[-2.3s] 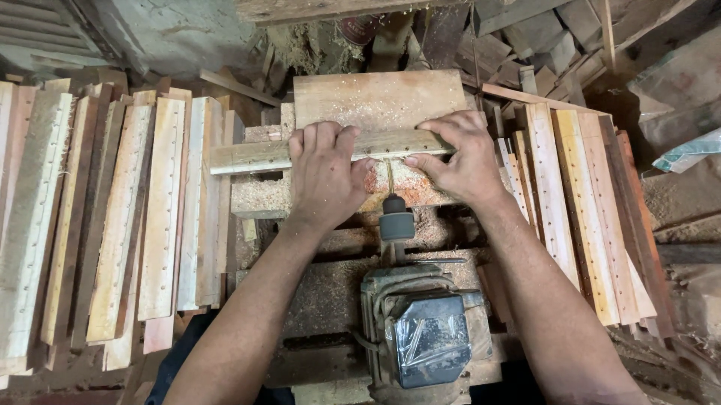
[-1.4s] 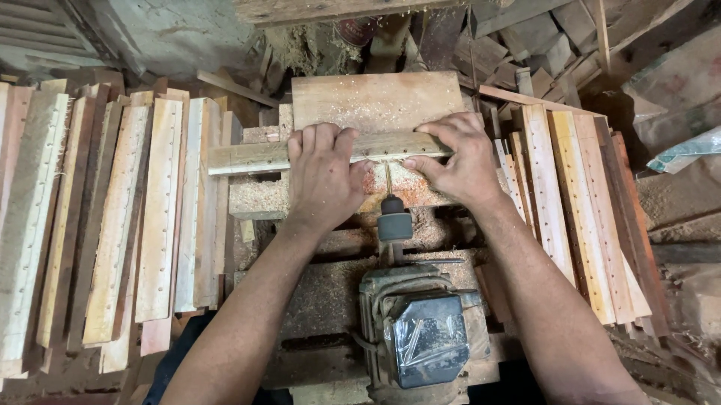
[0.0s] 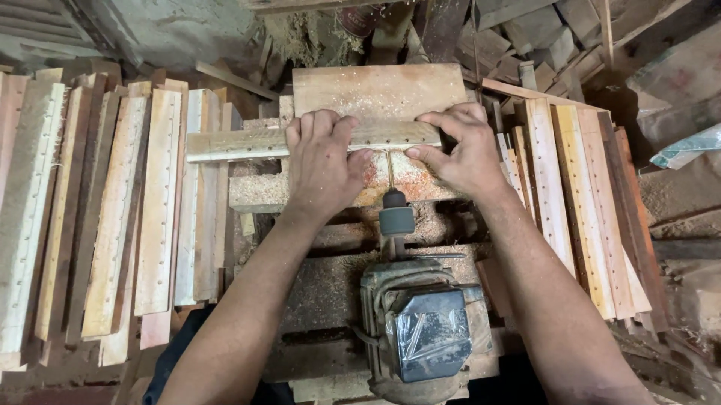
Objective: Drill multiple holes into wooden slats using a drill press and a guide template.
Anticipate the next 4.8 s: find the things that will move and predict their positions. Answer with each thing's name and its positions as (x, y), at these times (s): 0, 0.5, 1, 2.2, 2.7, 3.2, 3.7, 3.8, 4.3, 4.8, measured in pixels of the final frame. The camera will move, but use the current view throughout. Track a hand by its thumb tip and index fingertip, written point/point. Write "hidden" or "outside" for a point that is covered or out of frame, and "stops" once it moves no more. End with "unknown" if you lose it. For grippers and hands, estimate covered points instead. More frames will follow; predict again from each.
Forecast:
grey-brown wooden slat with a white drilled edge: (314, 141) (313, 142) (313, 145) (313, 146) (313, 147) (313, 148) (304, 137) (301, 140) (295, 144) (294, 145)

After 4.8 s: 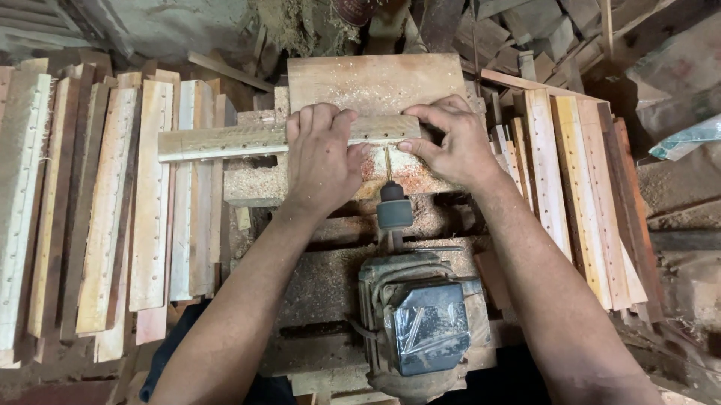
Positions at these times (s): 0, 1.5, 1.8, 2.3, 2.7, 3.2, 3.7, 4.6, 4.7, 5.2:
grey-brown wooden slat with a white drilled edge: (290, 137) (287, 145) (271, 146) (271, 146) (288, 141) (283, 141) (275, 131) (262, 119) (262, 119) (278, 136)
left hand: (360, 146)/(352, 123) (361, 157)/(354, 123) (429, 87)/outside (396, 69)/(392, 21) (373, 157)/(363, 121) (372, 152)/(361, 125) (377, 148)/(372, 110) outside (418, 21)/outside (366, 144)/(354, 112)
right hand: (404, 147)/(407, 115) (406, 145)/(408, 110) outside outside (403, 196)/(402, 224) (387, 212)/(385, 215) (437, 158)/(439, 133) outside outside (413, 140)/(416, 95)

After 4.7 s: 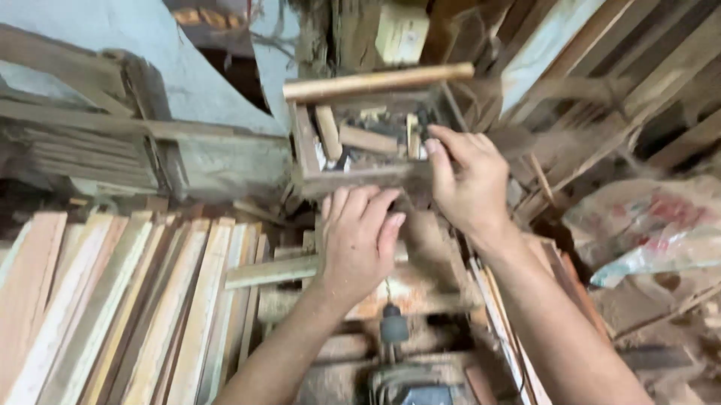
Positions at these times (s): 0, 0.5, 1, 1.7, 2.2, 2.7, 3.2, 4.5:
grey-brown wooden slat with a white drilled edge: (315, 266) (308, 270) (303, 267) (304, 271) (305, 272) (305, 271) (305, 271) (539, 317)
left hand: (402, 219)/(397, 193) (369, 274)/(361, 251) (373, 277)/(365, 254) (369, 276)/(364, 260) (370, 276)/(365, 259) (370, 276)/(365, 259) (370, 277)/(365, 259) (543, 351)/(543, 322)
right hand: (427, 144)/(427, 130) (404, 272)/(404, 241) (394, 275)/(391, 250) (392, 276)/(390, 254) (392, 275)/(390, 254) (393, 276)/(391, 255) (392, 276)/(391, 255) (538, 357)/(556, 338)

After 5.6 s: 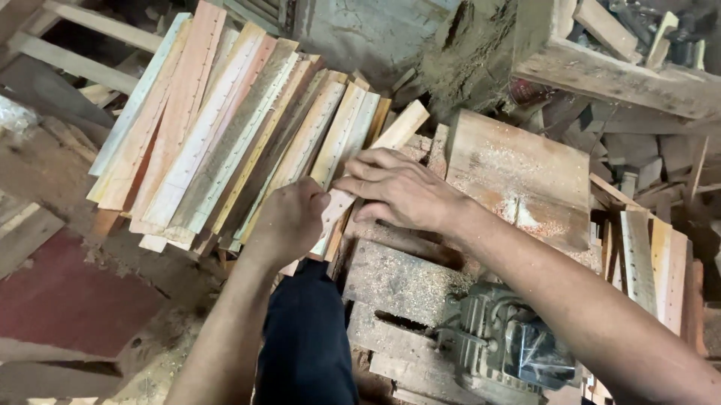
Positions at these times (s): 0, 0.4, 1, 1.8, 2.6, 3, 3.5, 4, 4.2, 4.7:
pale cream wooden slat with a row of holes: (358, 178) (499, 166) (551, 203) (564, 207) (564, 211) (557, 201) (555, 205) (554, 203) (544, 196) (540, 199)
left hand: (322, 198)/(318, 204) (455, 169)/(454, 147) (499, 195)/(509, 173) (509, 196)/(518, 180) (509, 200)/(517, 185) (507, 191)/(520, 170) (507, 195)/(512, 182) (505, 193)/(514, 178) (496, 186)/(504, 172) (503, 193)/(505, 178)
right hand: (353, 218)/(335, 183) (481, 183)/(481, 149) (537, 207)/(551, 184) (542, 203)/(558, 190) stops

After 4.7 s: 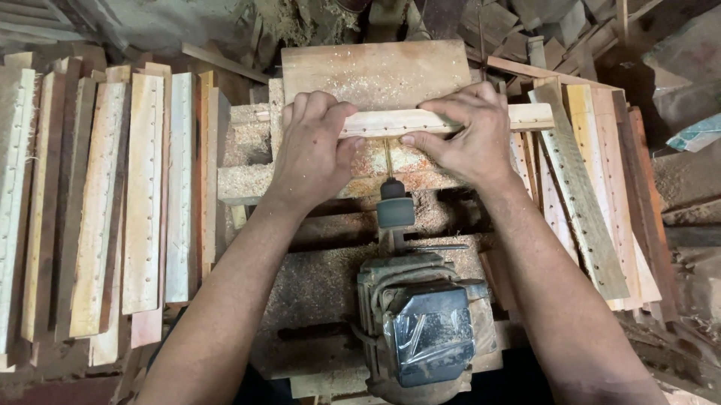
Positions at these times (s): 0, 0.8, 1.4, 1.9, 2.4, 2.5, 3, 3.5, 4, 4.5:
pale cream wooden slat with a row of holes: (426, 120) (411, 119) (409, 124) (395, 116) (394, 122) (393, 123) (393, 123) (382, 120) (379, 124) (363, 116)
left hand: (357, 140)/(355, 119) (361, 139)/(352, 108) (359, 144)/(349, 117) (342, 136)/(335, 108) (359, 142)/(348, 116) (358, 143)/(347, 118) (356, 139)/(347, 116) (359, 143)/(349, 110) (358, 140)/(346, 116) (344, 135)/(334, 109)
right hand: (408, 134)/(425, 110) (405, 135)/(426, 106) (405, 136)/(424, 113) (410, 132)/(429, 104) (404, 135)/(424, 108) (405, 136)/(424, 110) (407, 136)/(425, 109) (408, 132)/(427, 105) (407, 134)/(427, 110) (411, 135)/(432, 97)

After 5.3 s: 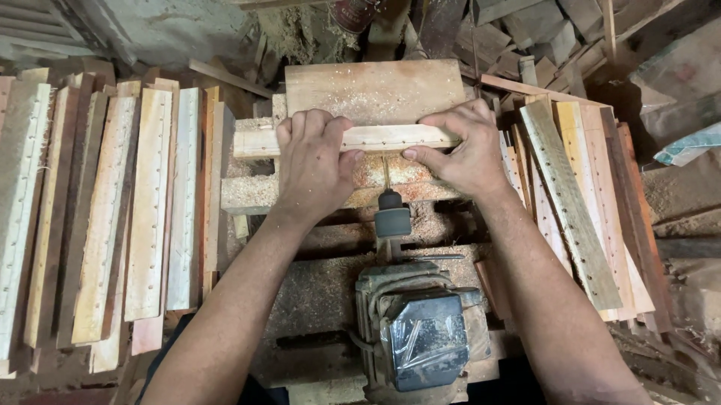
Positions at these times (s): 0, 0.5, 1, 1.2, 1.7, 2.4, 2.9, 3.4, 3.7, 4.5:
pale cream wooden slat with a row of holes: (356, 138) (349, 130) (337, 136) (335, 138) (334, 145) (317, 137) (315, 143) (304, 137) (297, 139) (294, 147)
right hand: (409, 150)/(423, 124) (409, 147)/(427, 107) (407, 150)/(418, 121) (405, 149)/(416, 122) (406, 157)/(416, 130) (406, 150)/(415, 120) (407, 153)/(416, 126) (407, 151)/(414, 113) (406, 154)/(410, 121) (406, 155)/(411, 125)

